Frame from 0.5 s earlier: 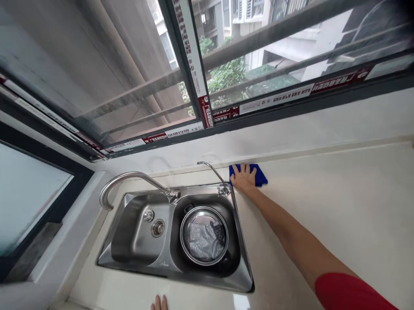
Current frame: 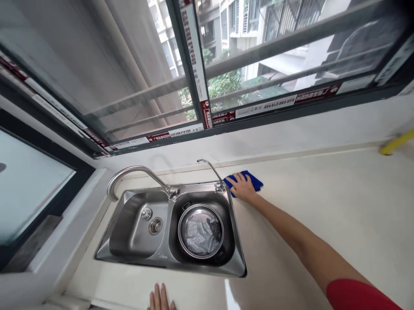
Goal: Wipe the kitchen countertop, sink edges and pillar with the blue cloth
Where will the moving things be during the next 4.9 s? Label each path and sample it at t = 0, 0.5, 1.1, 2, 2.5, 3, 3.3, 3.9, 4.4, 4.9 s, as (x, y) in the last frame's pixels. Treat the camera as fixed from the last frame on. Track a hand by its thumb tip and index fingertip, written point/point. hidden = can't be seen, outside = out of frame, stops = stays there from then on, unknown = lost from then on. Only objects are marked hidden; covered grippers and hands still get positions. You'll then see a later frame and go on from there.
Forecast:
blue cleaning cloth: (243, 183) (256, 215) (244, 186) (250, 214) (249, 204) (240, 190) (246, 199) (241, 197) (246, 222) (260, 283)
right hand: (233, 186)/(227, 178) (244, 219)/(234, 207) (235, 188)/(228, 182) (235, 219)/(231, 214) (242, 195)/(235, 185) (231, 186)/(225, 182) (235, 199)/(229, 191) (226, 199)/(225, 196) (233, 228)/(231, 224) (259, 290)/(243, 282)

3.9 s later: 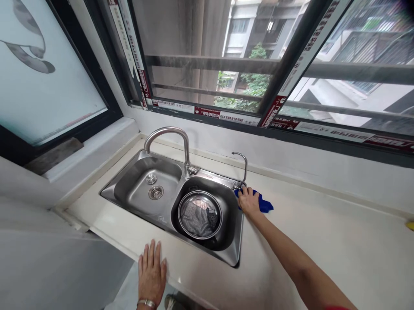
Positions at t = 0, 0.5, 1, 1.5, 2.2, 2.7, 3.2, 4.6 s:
blue cleaning cloth: (255, 201) (253, 223) (251, 275) (255, 272) (193, 256) (165, 227) (176, 190) (216, 165)
left hand: (161, 261)/(158, 244) (162, 261)/(159, 243) (162, 261)/(158, 245) (163, 261)/(159, 244) (161, 263)/(159, 245) (145, 230)/(137, 222) (148, 229)/(139, 220) (148, 226)/(139, 219)
right hand: (239, 196)/(238, 194) (238, 222)/(236, 219) (248, 280)/(233, 268) (249, 270)/(235, 258) (185, 245)/(180, 239) (158, 223)/(154, 221) (173, 183)/(173, 181) (217, 166)/(221, 160)

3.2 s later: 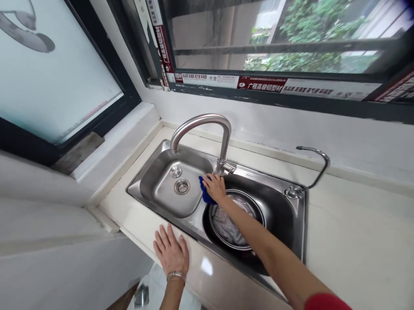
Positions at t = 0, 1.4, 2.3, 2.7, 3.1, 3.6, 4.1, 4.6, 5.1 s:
blue cleaning cloth: (207, 189) (263, 161) (226, 155) (237, 161) (266, 175) (280, 189) (331, 221) (315, 195) (311, 233)
right hand: (203, 182)/(202, 179) (265, 163)/(270, 154) (221, 156)/(215, 155) (238, 170)/(232, 166) (266, 184)/(258, 174) (257, 190)/(262, 186) (338, 209)/(324, 196) (301, 200)/(300, 194) (294, 232)/(291, 228)

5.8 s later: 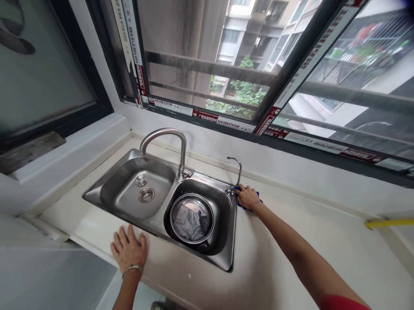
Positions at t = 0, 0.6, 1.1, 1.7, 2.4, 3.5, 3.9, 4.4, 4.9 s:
blue cleaning cloth: (246, 197) (252, 248) (254, 210) (244, 191) (266, 295) (238, 210) (229, 261) outside (268, 231)
right hand: (237, 197)/(234, 193) (246, 234)/(234, 233) (251, 211)/(251, 201) (240, 191)/(237, 184) (272, 307)/(256, 288) (229, 211)/(226, 204) (233, 267)/(225, 253) outside/(360, 309) (265, 229)/(270, 219)

